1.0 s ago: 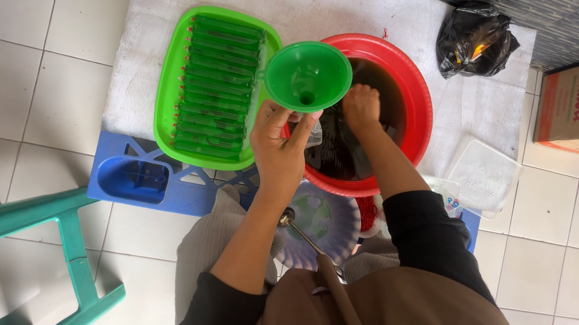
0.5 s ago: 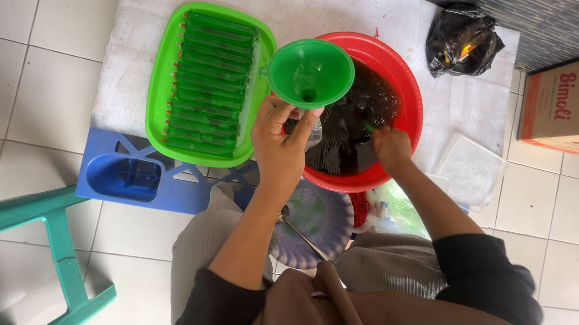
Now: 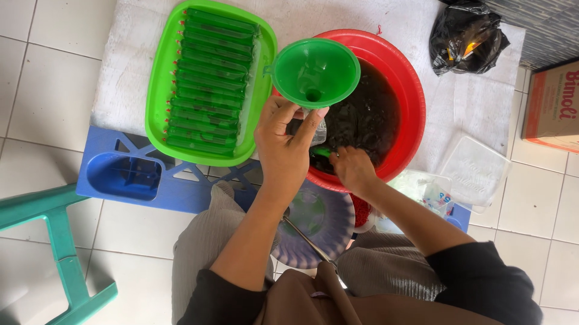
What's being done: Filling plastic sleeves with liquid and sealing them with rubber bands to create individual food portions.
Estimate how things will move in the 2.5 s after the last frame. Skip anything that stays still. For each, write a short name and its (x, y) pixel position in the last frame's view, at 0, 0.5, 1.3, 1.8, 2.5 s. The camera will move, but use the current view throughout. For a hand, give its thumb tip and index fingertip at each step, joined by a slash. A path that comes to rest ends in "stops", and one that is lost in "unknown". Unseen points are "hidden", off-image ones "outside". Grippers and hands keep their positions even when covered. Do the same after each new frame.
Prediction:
green-handled ladle: (321, 152) (327, 146) (337, 138) (353, 147) (376, 91)
right hand: (339, 162)/(339, 161) (358, 99)/(359, 100) (355, 150)/(354, 146) (372, 157)/(372, 153) (379, 102)/(389, 101)

